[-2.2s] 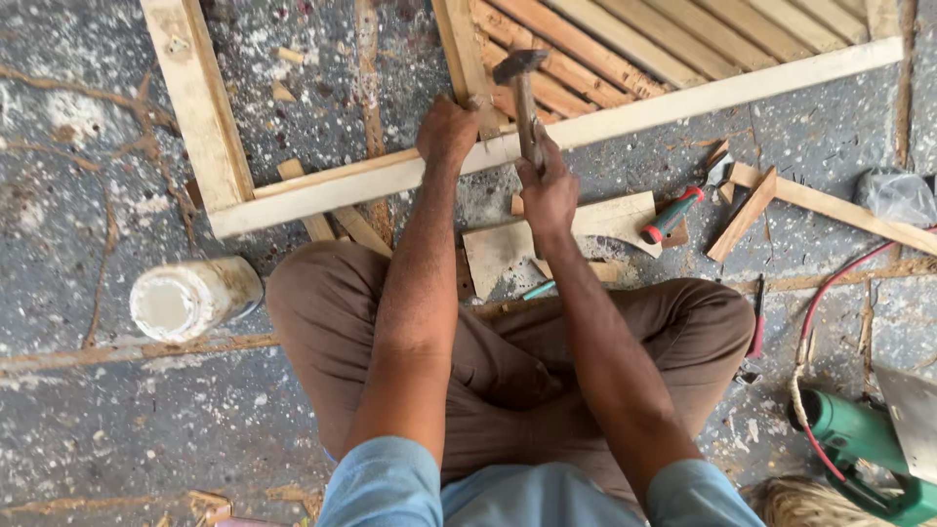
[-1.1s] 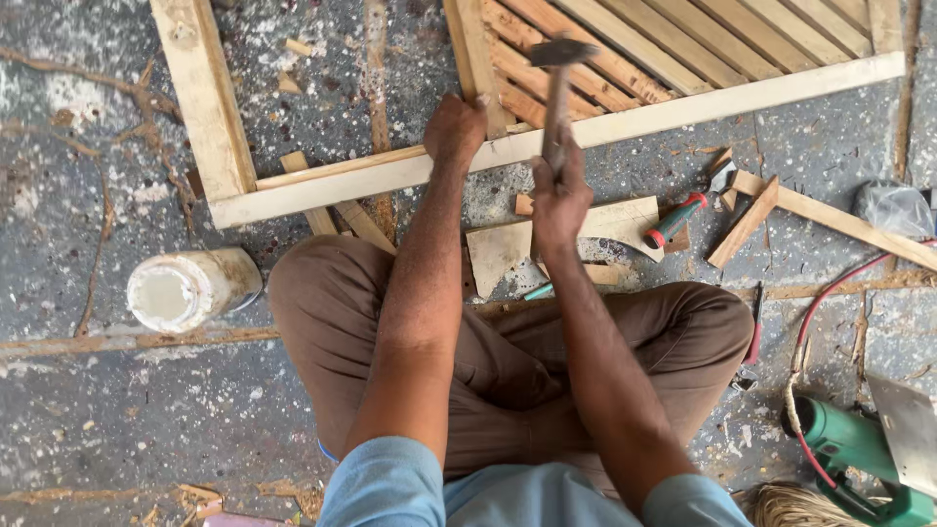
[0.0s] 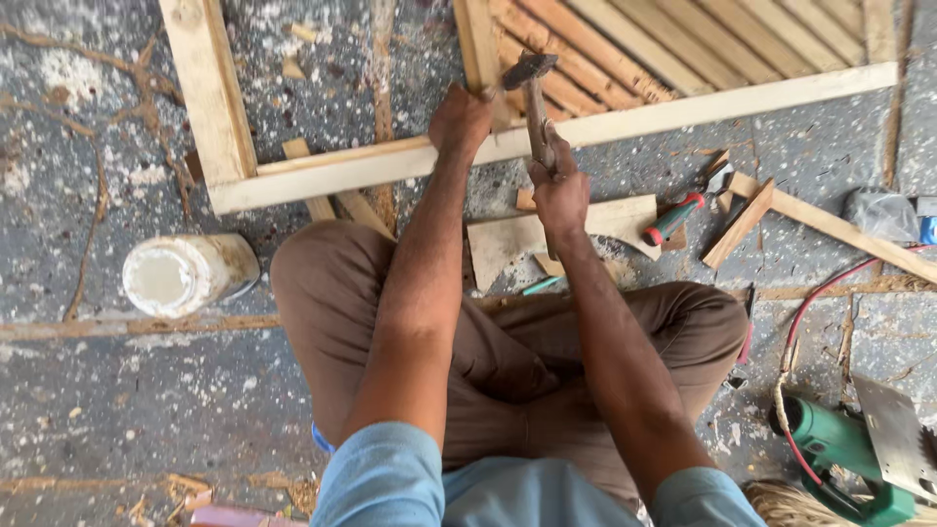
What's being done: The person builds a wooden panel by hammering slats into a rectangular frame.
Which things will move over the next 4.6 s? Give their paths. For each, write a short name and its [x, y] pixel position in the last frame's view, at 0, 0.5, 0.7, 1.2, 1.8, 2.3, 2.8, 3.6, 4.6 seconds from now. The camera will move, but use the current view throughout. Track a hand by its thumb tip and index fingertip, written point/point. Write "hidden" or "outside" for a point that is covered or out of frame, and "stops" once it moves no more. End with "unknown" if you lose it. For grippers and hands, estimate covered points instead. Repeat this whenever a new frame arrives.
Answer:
hammer with wooden handle: [536, 117] [537, 127] [587, 196] [571, 286] [568, 288] [568, 271] stops
short reddish wood strip: hidden hidden hidden hidden hidden hidden hidden [577, 162] [590, 178]
left hand: [487, 88]/[466, 95] [490, 99]/[467, 101] [491, 93]/[462, 106] [496, 95]/[476, 124] [513, 165]/[460, 109] [454, 183]/[454, 129] [452, 166]/[453, 122] [450, 171]/[448, 125] [501, 148]/[470, 99]
right hand: [532, 162]/[552, 124] [536, 174]/[554, 136] [571, 227]/[594, 193] [554, 300]/[567, 262] [553, 299]/[593, 253] [601, 249]/[608, 233] [564, 138]/[565, 122] [584, 185]/[590, 163] [820, 186]/[834, 173]

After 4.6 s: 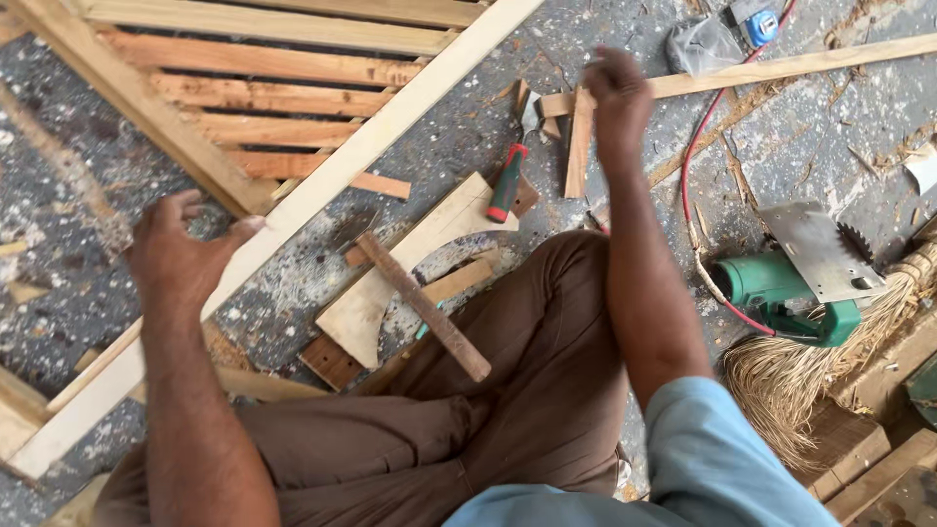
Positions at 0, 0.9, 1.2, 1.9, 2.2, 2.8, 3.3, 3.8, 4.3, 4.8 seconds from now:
hammer with wooden handle: [411, 294] [411, 294] [411, 294] [409, 316] [405, 315] [406, 312] [403, 182] [346, 179] [348, 186] [335, 150]
small metal nail: hidden hidden [380, 219] [293, 169] [302, 175] [305, 176] [310, 174] [312, 170] [314, 168] hidden
left hand: [260, 231]/[194, 199] [301, 192]/[289, 183] [394, 232]/[379, 213] [303, 173]/[294, 166] [308, 172]/[301, 173] [312, 173]/[304, 177] [315, 176]/[304, 168] [312, 174]/[280, 147] [312, 171]/[286, 144] [330, 223]/[251, 140]
right hand: [587, 79]/[591, 60] [575, 49]/[574, 29] [386, 216]/[383, 170] [419, 342]/[414, 290] [411, 355]/[409, 292] [415, 348]/[417, 295] [426, 248]/[442, 202] [389, 225]/[371, 178] [394, 219]/[373, 177] [377, 198]/[357, 147]

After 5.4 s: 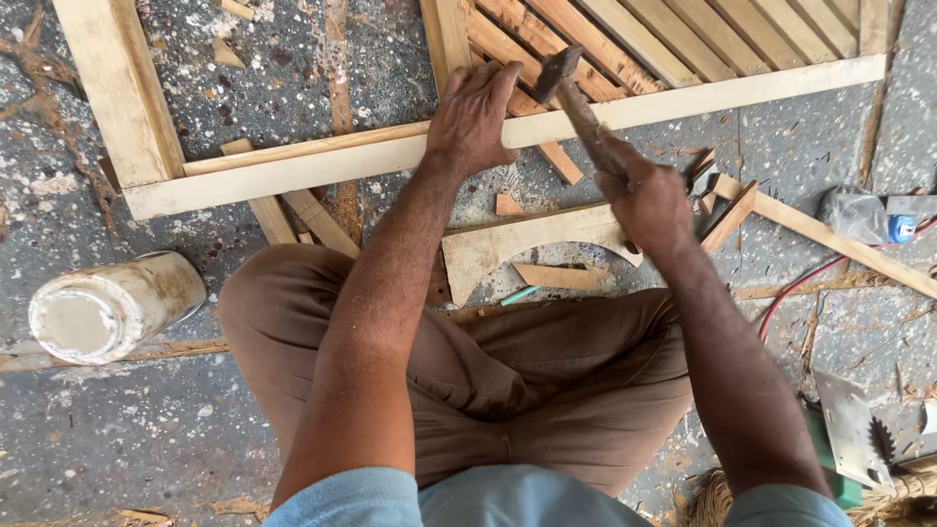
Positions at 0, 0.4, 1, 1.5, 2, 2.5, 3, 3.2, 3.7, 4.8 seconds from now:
hammer with wooden handle: [584, 123] [577, 113] [575, 128] [615, 116] [572, 128] [606, 125] [574, 138] [608, 135] [591, 136] [603, 82]
left hand: [511, 159]/[514, 62] [512, 151]/[515, 54] [509, 162]/[511, 67] [512, 162]/[514, 68] [517, 156]/[517, 60] [512, 164]/[514, 69] [515, 156]/[518, 59] [512, 157]/[515, 65] [514, 158]/[516, 65] [780, 176]/[778, 164]
right hand: [606, 165]/[607, 124] [590, 170]/[596, 133] [597, 174]/[597, 139] [595, 183]/[607, 154] [585, 186]/[597, 148] [586, 197]/[607, 170] [578, 187]/[595, 159] [582, 194]/[600, 168] [583, 186]/[604, 153] [566, 179]/[584, 156]

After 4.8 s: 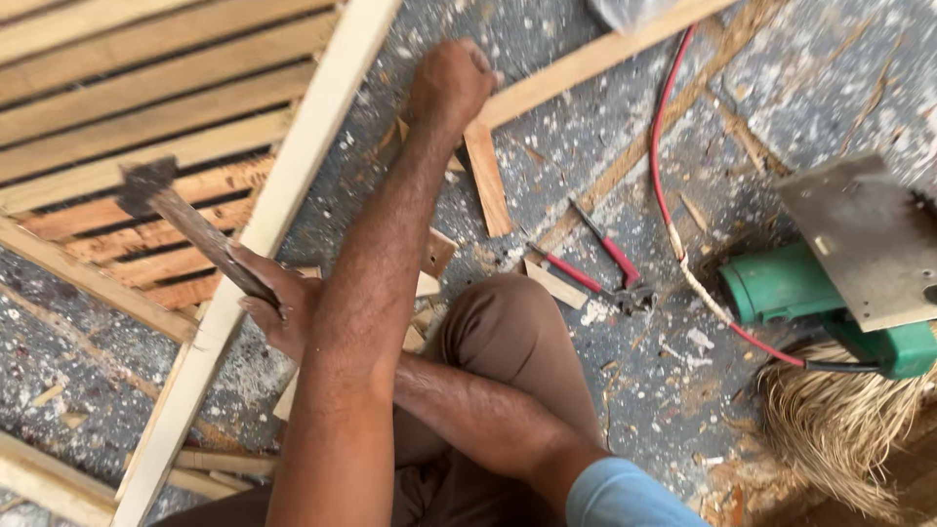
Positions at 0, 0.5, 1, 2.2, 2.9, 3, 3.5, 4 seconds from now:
hammer with wooden handle: [202, 237] [237, 203] [258, 229] [268, 249] [209, 301] [205, 302] [219, 299] [196, 304]
small metal nail: hidden hidden [148, 315] [200, 280] [202, 281] [206, 277] [212, 277] hidden
left hand: [497, 83]/[483, 77] [408, 44]/[400, 49] [153, 308]/[145, 301] [203, 277]/[195, 278] [212, 277]/[175, 272] [216, 275]/[176, 269] [217, 274]/[175, 268] [259, 303]/[154, 288]
right hand: [264, 313]/[268, 280] [259, 295]/[267, 246] [275, 275]/[277, 225] [285, 292]/[293, 240] [273, 322]/[229, 298] [270, 322]/[227, 298] [276, 318]/[244, 292] [250, 318]/[221, 300]

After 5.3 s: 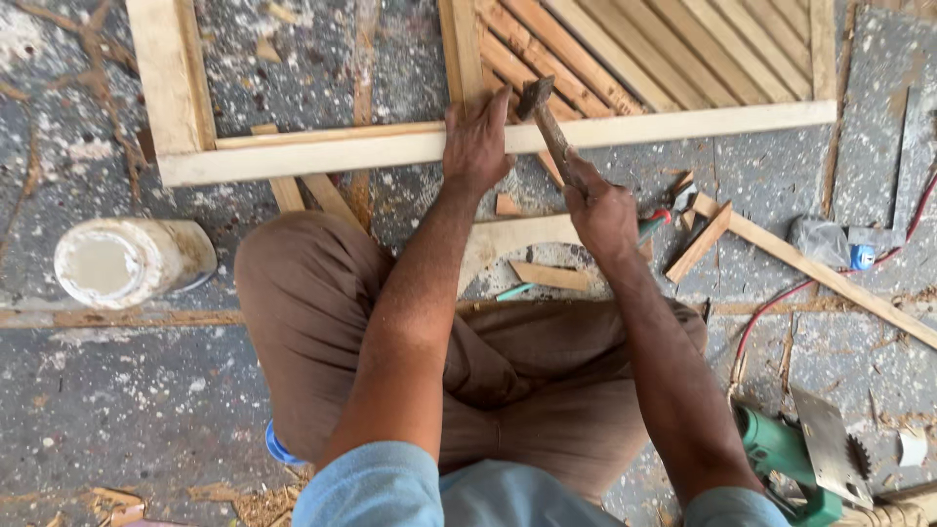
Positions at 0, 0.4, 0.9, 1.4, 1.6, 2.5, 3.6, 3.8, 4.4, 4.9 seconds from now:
hammer with wooden handle: [552, 138] [571, 122] [572, 134] [557, 138] [586, 125] [560, 129] [525, 104] [547, 104] [594, 106] [638, 142]
left hand: [505, 153]/[504, 78] [505, 152]/[503, 80] [509, 151]/[508, 81] [506, 158]/[502, 81] [505, 155]/[501, 81] [504, 154]/[498, 74] [744, 167]/[752, 161] [746, 202]/[750, 199] [738, 183]/[750, 179] [516, 80]/[519, 68]
right hand: [575, 179]/[579, 146] [580, 176]/[587, 145] [574, 188]/[586, 156] [564, 187]/[575, 157] [568, 189]/[586, 160] [561, 183]/[576, 153] [507, 193]/[521, 182] [530, 188]/[544, 175] [582, 187]/[601, 169] [605, 180]/[644, 156]

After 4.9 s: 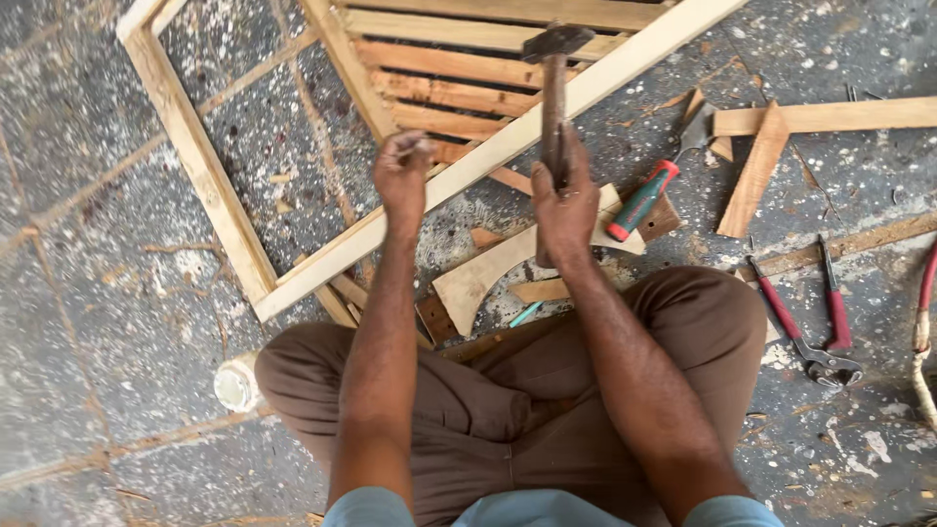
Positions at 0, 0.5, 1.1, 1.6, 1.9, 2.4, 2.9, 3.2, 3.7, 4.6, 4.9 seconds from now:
hammer with wooden handle: [555, 120] [547, 137] [539, 137] [508, 152] [488, 165] [486, 152] [477, 163] [479, 149] [491, 138] [487, 158] [488, 144]
small metal nail: [422, 146] [455, 156] [455, 151] [457, 151] [455, 150] [459, 137] hidden hidden hidden hidden hidden
left hand: [429, 139]/[425, 130] [459, 152]/[452, 151] [460, 148]/[455, 147] [461, 150]/[455, 144] [460, 149]/[439, 124] [462, 145]/[438, 125] [485, 184]/[423, 130] [483, 181]/[427, 131] [477, 174]/[422, 125] stops
right hand: [540, 174]/[574, 127] [540, 179]/[565, 141] [533, 181]/[558, 144] [526, 205]/[533, 161] [521, 208]/[514, 172] [516, 203]/[513, 169] [509, 204]/[506, 168] [504, 207]/[498, 172] [522, 191]/[522, 159] [519, 196]/[517, 163] [511, 192]/[504, 169]

